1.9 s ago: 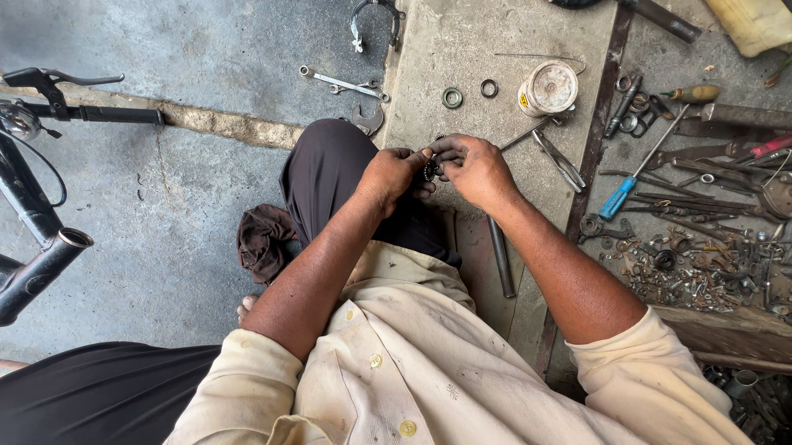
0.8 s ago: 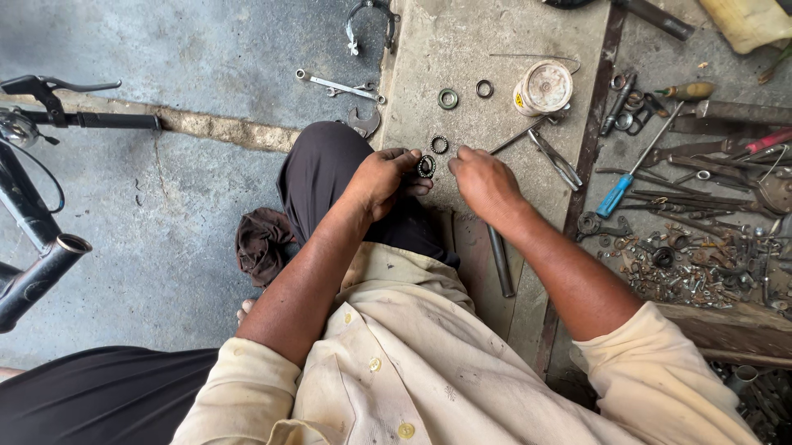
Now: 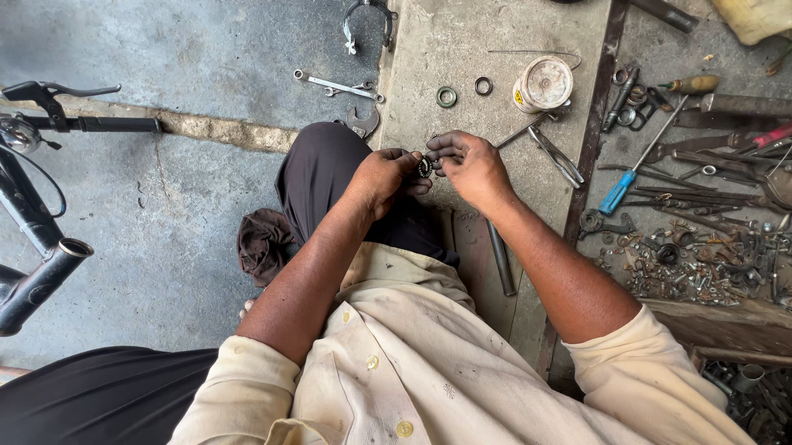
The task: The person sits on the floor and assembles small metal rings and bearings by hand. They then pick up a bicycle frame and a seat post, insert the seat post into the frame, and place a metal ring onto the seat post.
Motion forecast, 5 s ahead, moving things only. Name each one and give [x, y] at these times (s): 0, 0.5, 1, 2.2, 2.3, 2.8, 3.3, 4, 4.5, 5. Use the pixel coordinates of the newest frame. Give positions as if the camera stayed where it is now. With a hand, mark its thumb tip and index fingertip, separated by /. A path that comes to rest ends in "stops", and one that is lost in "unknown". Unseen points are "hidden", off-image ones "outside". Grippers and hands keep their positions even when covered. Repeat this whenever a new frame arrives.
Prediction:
caged ball bearing ring: [423, 167] [422, 167] [373, 163] [89, 407] [88, 425] [106, 390] [115, 377] stops
large flat open-ended spanner: [365, 125] [365, 125] [365, 125] [341, 158] [342, 157] [299, 146] stops
left hand: [416, 152]/[422, 163] [413, 154]/[419, 159] [355, 152]/[366, 153] [54, 435]/[86, 426] outside/[83, 441] [80, 409]/[103, 406] [88, 397]/[106, 390] [86, 393]/[105, 384] [90, 394]/[106, 384] [92, 395]/[109, 391]
right hand: [441, 159]/[430, 146] [434, 161]/[433, 149] [451, 180]/[459, 171] [343, 172]/[348, 169] [342, 172]/[344, 165] [341, 143]/[340, 139] [342, 161]/[349, 156] [341, 164]/[348, 156] [334, 139]/[339, 140] [348, 156]/[346, 158]

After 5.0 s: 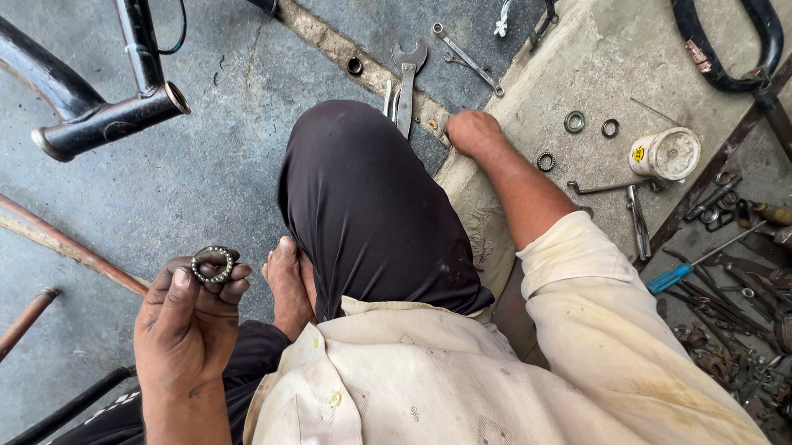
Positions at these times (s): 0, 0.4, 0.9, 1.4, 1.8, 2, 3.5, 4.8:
caged ball bearing ring: [213, 265] [213, 262] [215, 265] [204, 273] [185, 298] [180, 313] [148, 372] [258, 356]
left hand: [181, 273]/[201, 276] [181, 271]/[202, 272] [182, 273]/[205, 275] [171, 288]/[192, 284] [155, 310]/[182, 312] [150, 325]/[178, 326] [122, 390]/[138, 381] [228, 343]/[253, 340]
right hand: [467, 134]/[461, 136] [457, 130]/[462, 136] [464, 138]/[466, 142] [461, 148]/[455, 146] [449, 161]/[448, 161] [449, 167]/[443, 172] [401, 203]/[410, 205] [275, 350]/[267, 340]

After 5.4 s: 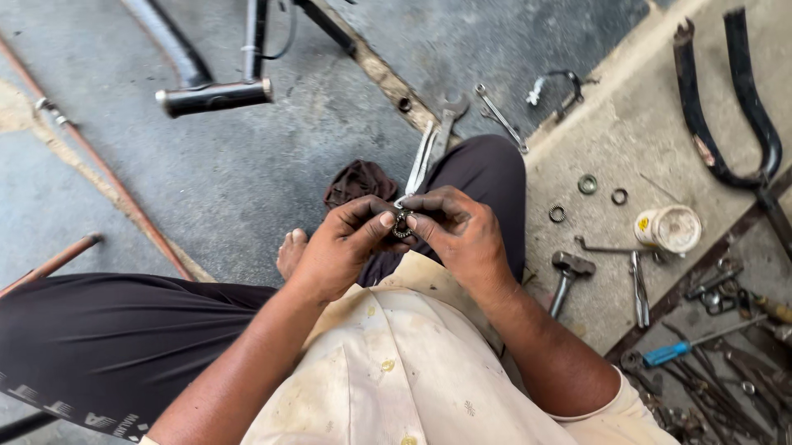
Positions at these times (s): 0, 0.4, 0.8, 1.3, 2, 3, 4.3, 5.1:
caged ball bearing ring: [403, 224] [495, 197] [521, 201] [505, 199] [491, 197] [507, 209] [513, 203] [504, 204]
left hand: [388, 215]/[400, 220] [480, 178]/[489, 191] [513, 179]/[521, 193] [493, 179]/[499, 191] [476, 177]/[484, 188] [498, 190]/[504, 203] [505, 185]/[509, 197] [494, 186]/[497, 199]
right hand: [414, 221]/[410, 207] [518, 183]/[503, 186] [526, 187]/[523, 190] [504, 199]/[506, 186] [518, 182]/[500, 183] [584, 213]/[586, 210] [581, 195]/[579, 197] [524, 198]/[522, 196]

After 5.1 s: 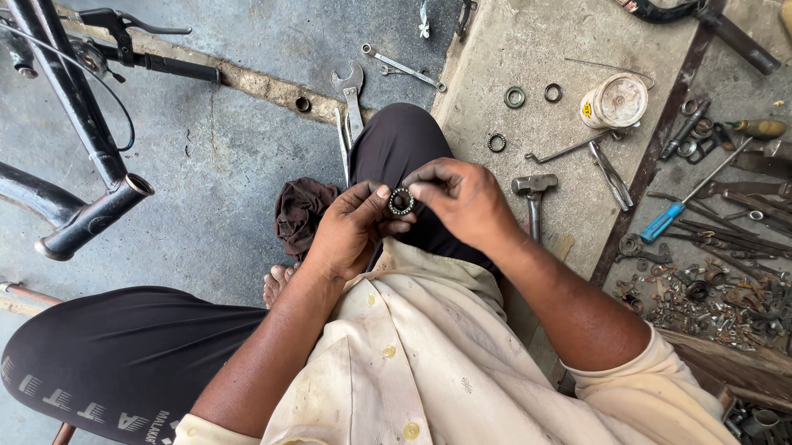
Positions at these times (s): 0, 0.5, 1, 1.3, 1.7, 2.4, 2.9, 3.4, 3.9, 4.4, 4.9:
left hand: [382, 188]/[393, 197] [382, 189]/[394, 200] [390, 187]/[402, 195] [395, 184]/[404, 196] [391, 176]/[401, 186] [388, 171]/[398, 180] [389, 169]/[399, 180] [393, 170]/[403, 180] [392, 170]/[402, 179] [385, 168]/[396, 178] [392, 174]/[402, 183]
right hand: [414, 189]/[413, 185] [409, 188]/[407, 190] [438, 175]/[434, 176] [512, 128]/[516, 124] [491, 152]/[505, 134] [493, 133]/[499, 125] [502, 125]/[510, 117] [517, 126]/[520, 117] [504, 113]/[504, 116] [512, 124]/[526, 125] [520, 142]/[526, 140]

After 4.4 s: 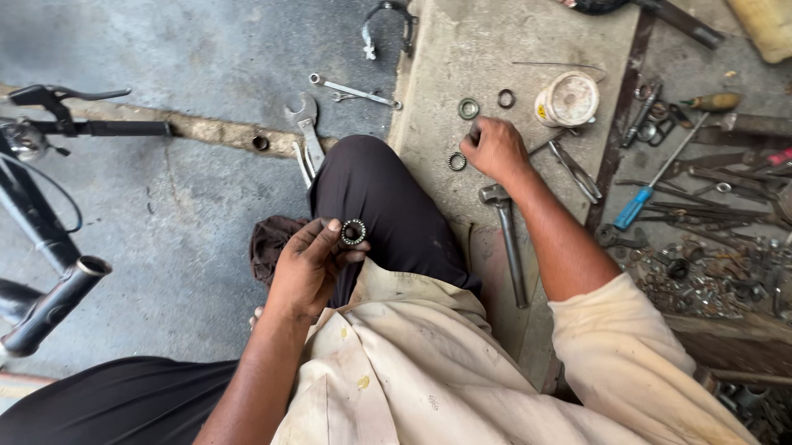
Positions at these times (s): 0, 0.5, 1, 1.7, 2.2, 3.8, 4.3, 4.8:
caged ball bearing ring: [353, 231] [356, 235] [355, 235] [356, 232] [404, 198] [491, 140] stops
left hand: [334, 222]/[347, 229] [342, 226]/[355, 233] [344, 227]/[357, 232] [346, 220]/[358, 227] [404, 173]/[411, 185] [473, 13]/outside [471, 14]/outside [470, 28]/outside
right hand: [466, 142]/[480, 140] [477, 159]/[482, 156] [466, 161]/[472, 157] [465, 154]/[469, 154] [455, 188]/[467, 153] unknown

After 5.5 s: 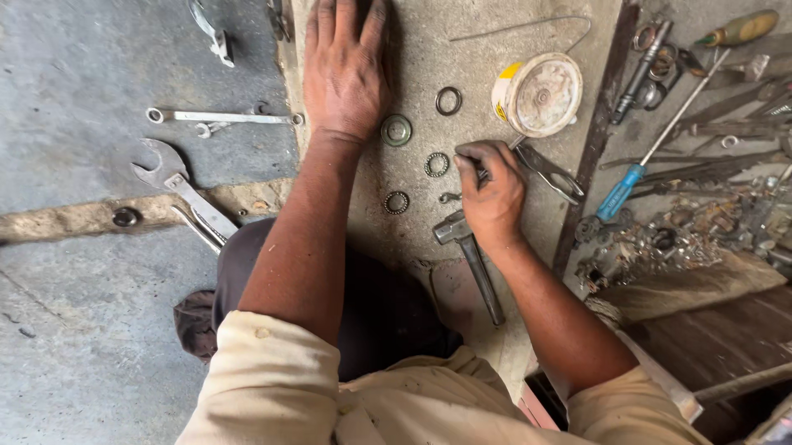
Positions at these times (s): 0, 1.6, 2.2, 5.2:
left hand: [379, 42]/outside [351, 34]/outside [341, 0]/outside outside
right hand: [461, 157]/[463, 151] outside outside unknown

